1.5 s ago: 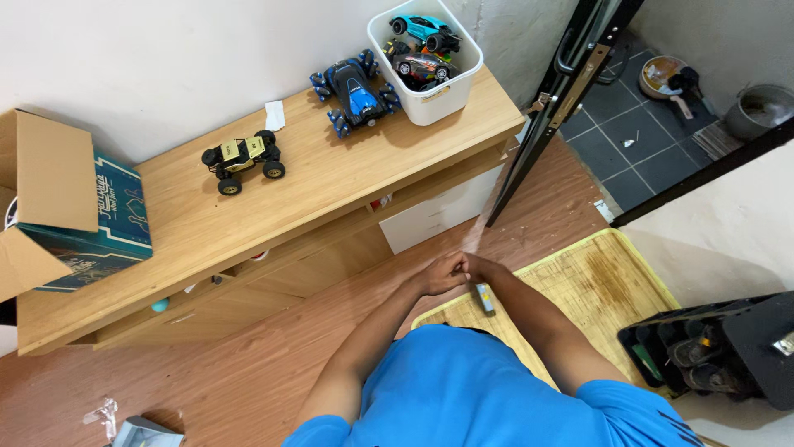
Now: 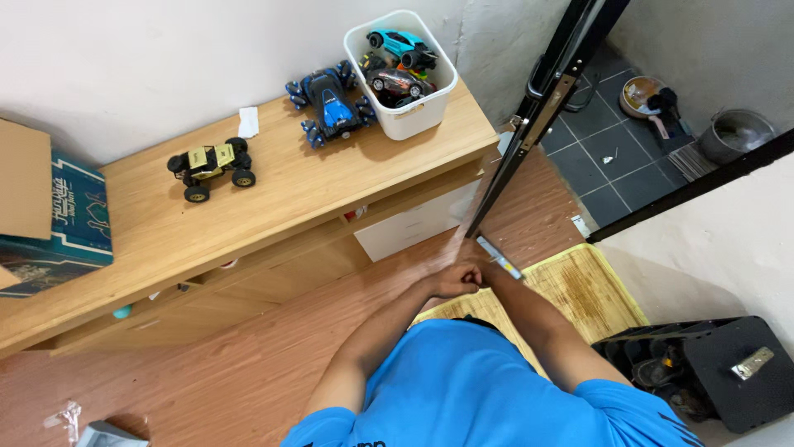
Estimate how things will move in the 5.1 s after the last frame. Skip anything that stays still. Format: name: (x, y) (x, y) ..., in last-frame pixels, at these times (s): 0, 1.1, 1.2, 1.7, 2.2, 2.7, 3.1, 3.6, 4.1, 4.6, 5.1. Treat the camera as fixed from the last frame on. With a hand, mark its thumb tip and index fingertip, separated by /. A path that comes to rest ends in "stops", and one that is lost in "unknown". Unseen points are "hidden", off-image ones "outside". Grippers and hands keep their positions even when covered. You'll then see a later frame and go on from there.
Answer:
broom with light blue head and metal handle: (499, 258) (551, 247) (554, 239) (418, 281) (329, 318) (226, 359) (179, 370) (146, 393) outside outside outside
left hand: (478, 290)/(480, 282) (517, 273)/(520, 260) (507, 264)/(508, 254) (401, 253)/(397, 244) (309, 298)/(303, 295) (226, 352)/(223, 349) (154, 394)/(137, 389) outside outside outside outside
right hand: (446, 278)/(443, 270) (497, 266)/(494, 255) (494, 263)/(492, 249) (399, 270)/(388, 258) (314, 310)/(300, 306) (240, 355)/(229, 359) (166, 365)/(156, 369) (105, 406)/(96, 408) outside outside outside

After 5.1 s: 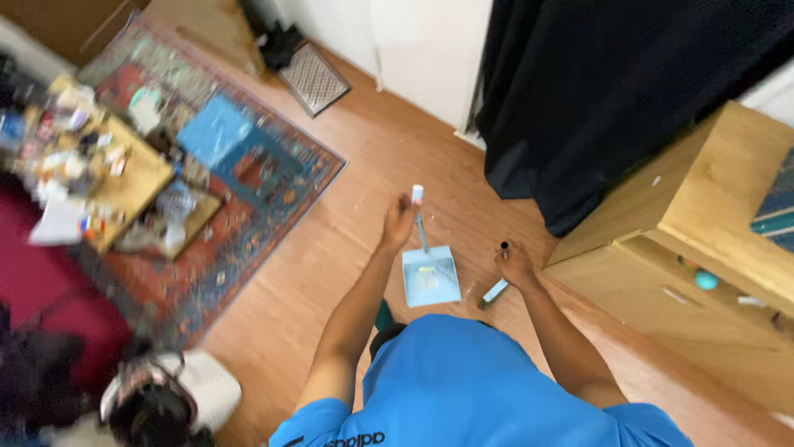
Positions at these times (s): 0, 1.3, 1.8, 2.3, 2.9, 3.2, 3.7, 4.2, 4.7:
broom with light blue head and metal handle: (495, 289) (558, 428) outside outside outside outside outside outside outside
light blue long-handled dustpan: (429, 271) (482, 320) (553, 397) outside outside outside outside outside outside
left hand: (419, 202)/(410, 193) (573, 306)/(551, 310) outside/(659, 436) outside outside outside outside outside outside
right hand: (497, 253)/(499, 248) (512, 434)/(508, 429) outside outside outside outside outside outside outside

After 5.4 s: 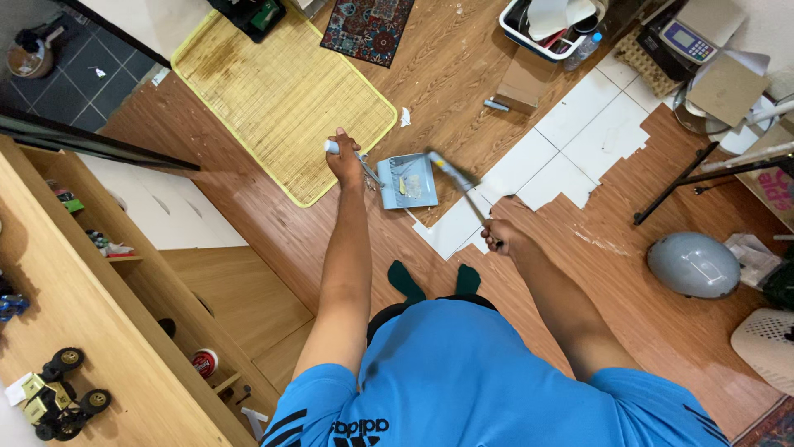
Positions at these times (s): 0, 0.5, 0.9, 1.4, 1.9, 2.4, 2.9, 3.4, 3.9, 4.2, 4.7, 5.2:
broom with light blue head and metal handle: (454, 175) (468, 156) (427, 167) (459, 184) (480, 173) (476, 189) (478, 154) (426, 179) (467, 163) (486, 160) (496, 157) (474, 115)
light blue long-handled dustpan: (404, 181) (397, 183) (393, 182) (394, 186) (395, 185) (400, 181) (396, 182) (400, 187) (403, 178) (411, 184) (408, 187) (402, 133)
left hand: (340, 130)/(348, 142) (356, 128)/(366, 135) (355, 129)/(365, 129) (360, 134)/(371, 136) (358, 134)/(368, 134) (361, 134)/(372, 133) (358, 134)/(369, 133) (376, 125)/(385, 128) (389, 113)/(397, 119) (404, 124)/(401, 131) (377, 120)/(369, 114) (358, 32)/(349, 26)
right hand: (488, 221)/(486, 228) (483, 218)/(479, 219) (486, 228)/(485, 229) (483, 233)/(481, 233) (497, 245)/(493, 244) (490, 239)/(490, 242) (495, 229)/(491, 230) (476, 237)/(474, 238) (477, 196)/(481, 200) (496, 173)/(498, 178) (523, 138)/(524, 140) (501, 94)/(504, 97)

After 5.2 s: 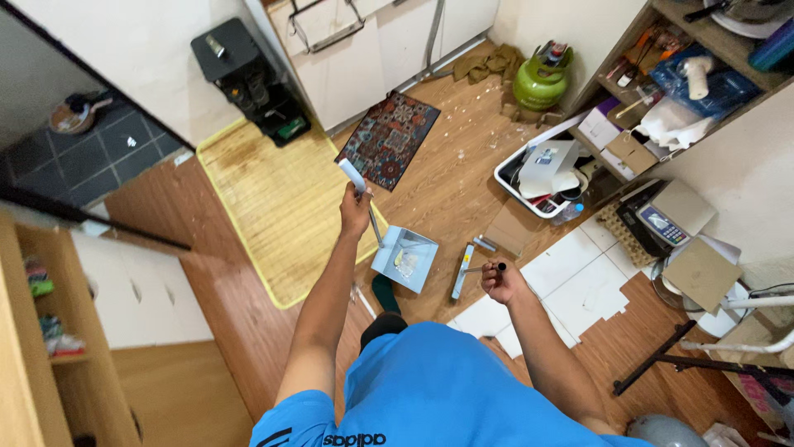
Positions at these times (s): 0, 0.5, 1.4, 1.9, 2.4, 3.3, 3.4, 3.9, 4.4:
broom with light blue head and metal handle: (464, 271) (424, 188) (425, 131) (399, 143) (403, 144) (407, 125) (392, 129) (296, 256) (257, 400)
light blue long-handled dustpan: (402, 257) (395, 190) (413, 140) (422, 157) (420, 152) (462, 120) (462, 120) (462, 120) hidden
left hand: (369, 189)/(363, 183) (365, 105)/(359, 99) (432, 45)/(436, 38) (451, 60)/(463, 52) (444, 58)/(447, 34) (408, 134)/(410, 131) (400, 142)/(400, 134) (322, 250)/(319, 248) (277, 358)/(272, 364)
right hand: (489, 257)/(492, 260) (455, 193)/(455, 197) (440, 148)/(439, 151) (416, 177)/(413, 181) (418, 175)/(414, 179) (406, 139)/(400, 147) (395, 143)/(389, 152) (328, 265)/(320, 266) (288, 372)/(283, 378)

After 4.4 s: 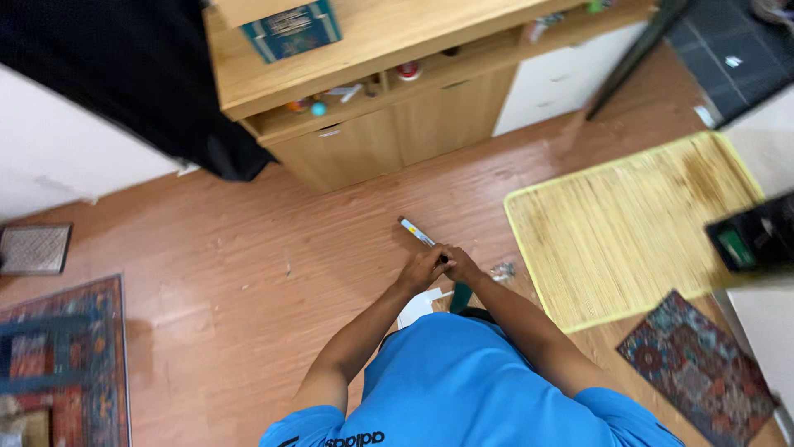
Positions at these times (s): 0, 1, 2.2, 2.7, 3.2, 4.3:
broom with light blue head and metal handle: (419, 235) (355, 154) (338, 163) (410, 158) (350, 141) (383, 178)
left hand: (452, 265)/(448, 257) (390, 193)/(383, 186) (377, 134)/(374, 144) (414, 127)/(416, 140) (382, 123)/(382, 139) (410, 130)/(402, 145)
right hand: (435, 260)/(431, 255) (376, 198)/(372, 191) (362, 161)/(358, 152) (407, 148)/(409, 143) (373, 155)/(369, 145) (389, 155)/(383, 153)

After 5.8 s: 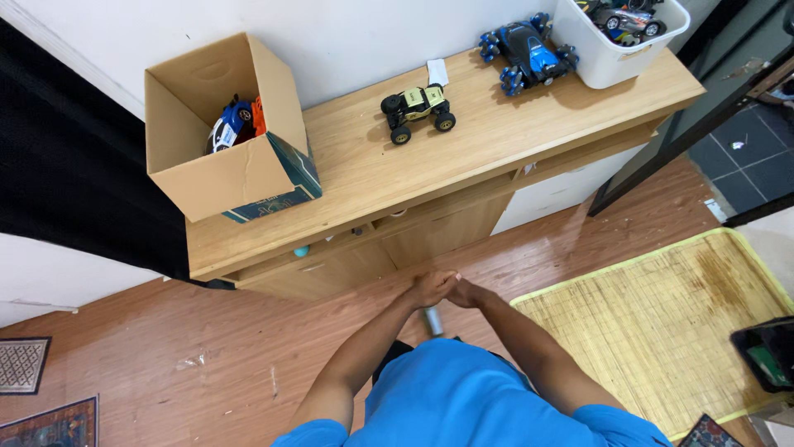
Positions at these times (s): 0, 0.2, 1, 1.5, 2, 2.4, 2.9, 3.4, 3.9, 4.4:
broom with light blue head and metal handle: (432, 318) (493, 303) (424, 315) (504, 253) (407, 314) (499, 295) (570, 240) (496, 271) (576, 262) hidden
left hand: (458, 276)/(451, 284) (474, 267)/(472, 278) (462, 282)/(454, 288) (476, 263)/(476, 272) (468, 260)/(459, 268) (513, 258)/(506, 272) (557, 255)/(557, 264) (546, 254)/(535, 262) (594, 239)/(596, 246) (660, 222)/(653, 231)
right hand: (433, 289)/(430, 286) (455, 284)/(452, 279) (434, 292)/(430, 291) (464, 273)/(463, 265) (432, 274)/(427, 268) (483, 274)/(476, 269) (537, 269)/(531, 257) (511, 263)/(505, 261) (561, 252)/(553, 248) (623, 242)/(620, 230)

